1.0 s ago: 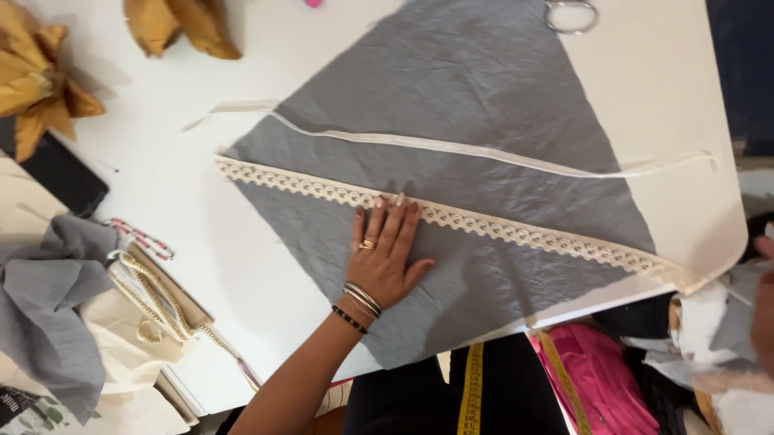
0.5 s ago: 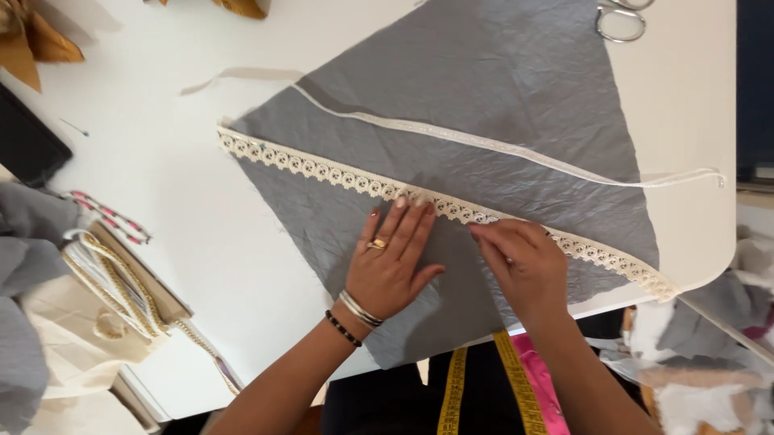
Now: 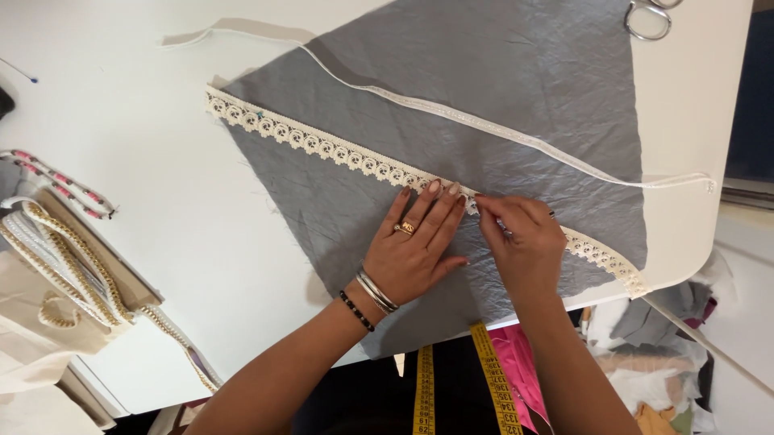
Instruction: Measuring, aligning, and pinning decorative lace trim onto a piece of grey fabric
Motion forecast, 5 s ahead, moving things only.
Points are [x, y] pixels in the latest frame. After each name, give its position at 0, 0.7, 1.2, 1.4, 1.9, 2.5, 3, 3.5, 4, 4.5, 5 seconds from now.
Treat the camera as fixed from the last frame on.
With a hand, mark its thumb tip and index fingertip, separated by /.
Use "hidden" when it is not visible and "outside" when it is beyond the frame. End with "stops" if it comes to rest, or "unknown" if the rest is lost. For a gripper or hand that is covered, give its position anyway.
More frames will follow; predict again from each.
cream lace trim: [452, 196] [448, 191] [449, 190] [450, 190] [452, 193] [453, 193] [469, 202] [449, 202] [467, 205] [487, 209] [483, 207]
pink-headed sewing pin: [475, 197] [466, 194] [469, 194] [465, 191] [469, 195] [461, 189] [465, 201] stops
left hand: [475, 258]/[467, 200] [468, 258]/[465, 201] [467, 258]/[465, 201] [467, 258]/[466, 201] [469, 260]/[465, 205] [470, 259]/[461, 201] [479, 261]/[471, 191] [592, 321]/[619, 268] [589, 318]/[623, 270] [593, 318]/[611, 265] [591, 317]/[614, 267]
right hand: [486, 201]/[477, 196] [480, 197]/[475, 194] [477, 201]/[476, 197] [476, 201]/[474, 199] [484, 197]/[477, 195] [474, 193]/[472, 188] [496, 269]/[527, 208] [668, 302]/[657, 291] [656, 319]/[656, 314] [686, 293]/[694, 289] [710, 284]/[718, 280]

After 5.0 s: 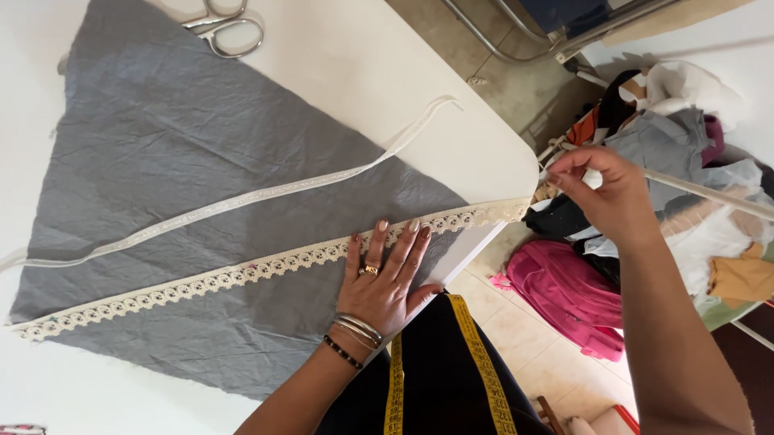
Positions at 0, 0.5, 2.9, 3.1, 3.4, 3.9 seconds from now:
silver metal scissors: [218, 24] [218, 24] hidden outside [567, 267] [506, 289]
left hand: [444, 287]/[427, 232] [440, 286]/[428, 231] [485, 276]/[470, 220] [482, 283]/[461, 220] [477, 276]/[459, 221] [477, 270]/[462, 217]
right hand: [549, 179]/[551, 172] [508, 229]/[495, 214] unknown

